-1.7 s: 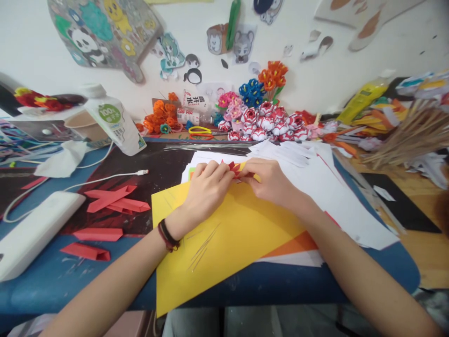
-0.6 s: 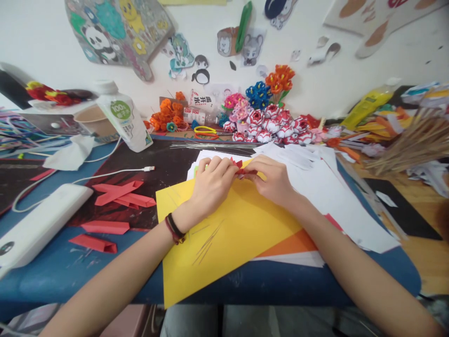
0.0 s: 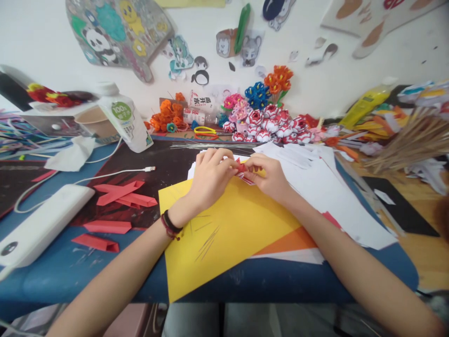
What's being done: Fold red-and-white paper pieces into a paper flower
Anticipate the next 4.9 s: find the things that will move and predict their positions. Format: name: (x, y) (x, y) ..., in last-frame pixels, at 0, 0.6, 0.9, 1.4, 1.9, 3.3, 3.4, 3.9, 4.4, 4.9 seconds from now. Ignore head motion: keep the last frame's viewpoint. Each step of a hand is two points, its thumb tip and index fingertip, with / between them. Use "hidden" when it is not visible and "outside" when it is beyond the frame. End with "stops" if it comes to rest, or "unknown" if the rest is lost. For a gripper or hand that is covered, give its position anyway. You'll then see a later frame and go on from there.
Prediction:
left hand: (237, 169)/(236, 168) (234, 176)/(230, 181) (238, 177)/(233, 180) (236, 175)/(233, 183) (237, 176)/(233, 186) (239, 177)/(233, 187) (238, 177)/(233, 187) (242, 180)/(236, 189) stops
right hand: (242, 173)/(243, 174) (238, 173)/(240, 173) (241, 170)/(239, 174) (239, 170)/(239, 176) (244, 166)/(244, 172) (244, 172)/(245, 174) (245, 171)/(244, 174) (248, 170)/(246, 173) (249, 173)/(251, 174) (250, 171)/(254, 172)

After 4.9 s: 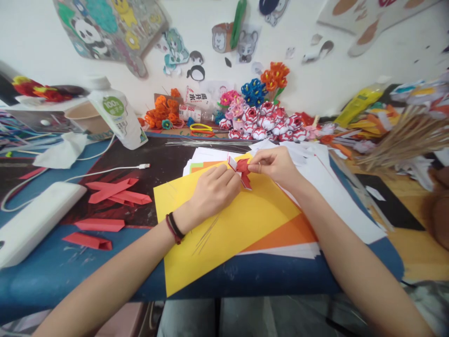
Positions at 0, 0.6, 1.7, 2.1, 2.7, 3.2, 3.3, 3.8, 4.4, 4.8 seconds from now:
red-and-white paper flower: (241, 169) (239, 167) (232, 159) stops
left hand: (239, 179)/(232, 189) (234, 175)/(228, 185) (223, 165)/(223, 169) (226, 169)/(226, 173) (224, 167)/(225, 172) (225, 168)/(225, 172) (225, 167)/(226, 172) (228, 167)/(229, 158) (232, 171)/(236, 168) (231, 173)/(233, 176)
right hand: (245, 168)/(249, 169) (246, 158)/(245, 161) (239, 170)/(237, 167) (246, 167)/(240, 167) (239, 173)/(235, 171) (240, 172)/(236, 171) (241, 171)/(237, 170) (247, 168)/(248, 173) (245, 171)/(246, 177) (242, 173)/(243, 179)

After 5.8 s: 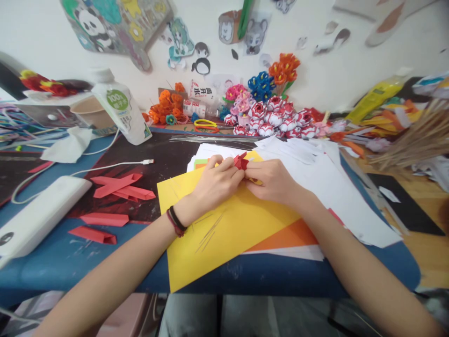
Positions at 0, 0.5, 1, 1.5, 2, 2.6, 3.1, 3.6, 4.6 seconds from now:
left hand: (241, 173)/(234, 182) (238, 168)/(239, 169) (235, 164)/(234, 169) (235, 165)/(235, 171) (243, 167)/(239, 167) (245, 173)/(244, 172) (250, 177)/(236, 176) (238, 168)/(232, 171) (239, 179)/(242, 178)
right hand: (250, 178)/(253, 186) (249, 172)/(248, 175) (245, 169)/(241, 171) (243, 170)/(242, 173) (251, 165)/(249, 168) (253, 168)/(250, 174) (254, 162)/(252, 166) (245, 164)/(244, 167) (252, 161)/(254, 164)

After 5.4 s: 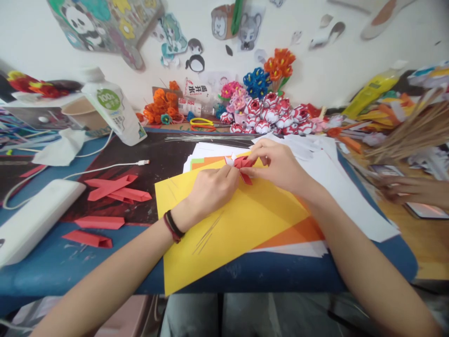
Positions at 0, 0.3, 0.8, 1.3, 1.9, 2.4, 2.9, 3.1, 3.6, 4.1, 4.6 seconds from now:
red-and-white paper flower: (242, 166) (240, 165) (243, 167) (241, 168) (242, 165) (234, 152) stops
left hand: (232, 174)/(229, 182) (233, 173)/(228, 181) (233, 175)/(232, 180) (234, 175)/(233, 178) (234, 174)/(228, 181) (226, 159)/(225, 167) (226, 158)/(226, 162) (226, 162)/(226, 153) (235, 169)/(235, 162) (235, 167)/(235, 161) (236, 164)/(235, 159)
right hand: (241, 169)/(246, 169) (243, 170)/(245, 174) (244, 171)/(248, 177) (240, 164)/(247, 177) (244, 160)/(246, 166) (245, 159)/(245, 153) (244, 161)/(241, 156) (242, 162)/(240, 158) (243, 165)/(238, 167) (246, 163)/(236, 161) (245, 161)/(237, 159)

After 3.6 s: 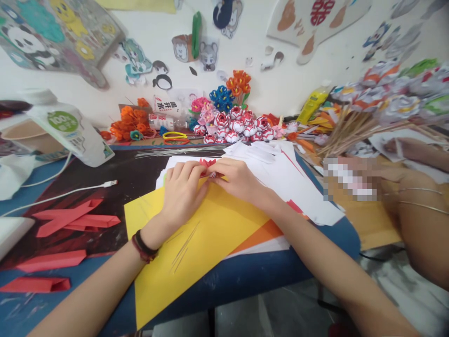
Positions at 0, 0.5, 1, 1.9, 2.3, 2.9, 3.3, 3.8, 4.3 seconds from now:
left hand: (206, 179)/(206, 173) (206, 177)/(205, 172) (205, 175)/(205, 171) (204, 174)/(204, 172) (202, 174)/(204, 172) (199, 172)/(201, 174) (200, 174)/(203, 175) (204, 177)/(205, 178) (203, 187)/(207, 187)
right hand: (213, 175)/(208, 178) (214, 174)/(204, 172) (213, 172)/(205, 171) (214, 172)/(204, 171) (212, 172)/(203, 171) (211, 172)/(206, 171) (212, 173)/(208, 173) (215, 178)/(218, 182) (218, 183)/(220, 188)

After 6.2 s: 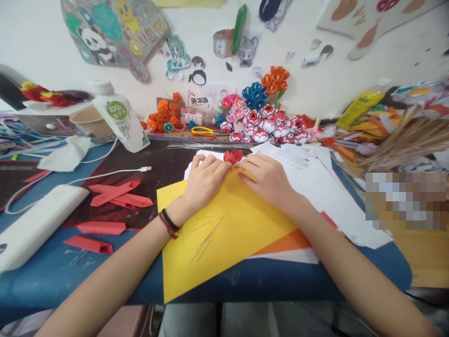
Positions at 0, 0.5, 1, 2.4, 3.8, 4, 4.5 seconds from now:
left hand: (228, 170)/(231, 169) (229, 170)/(232, 171) (228, 173)/(233, 167) (229, 175)/(233, 172) (233, 180)/(237, 176) stops
right hand: (242, 173)/(236, 169) (237, 173)/(233, 164) (237, 169)/(235, 167) (236, 180)/(239, 187) (235, 179)/(228, 170) stops

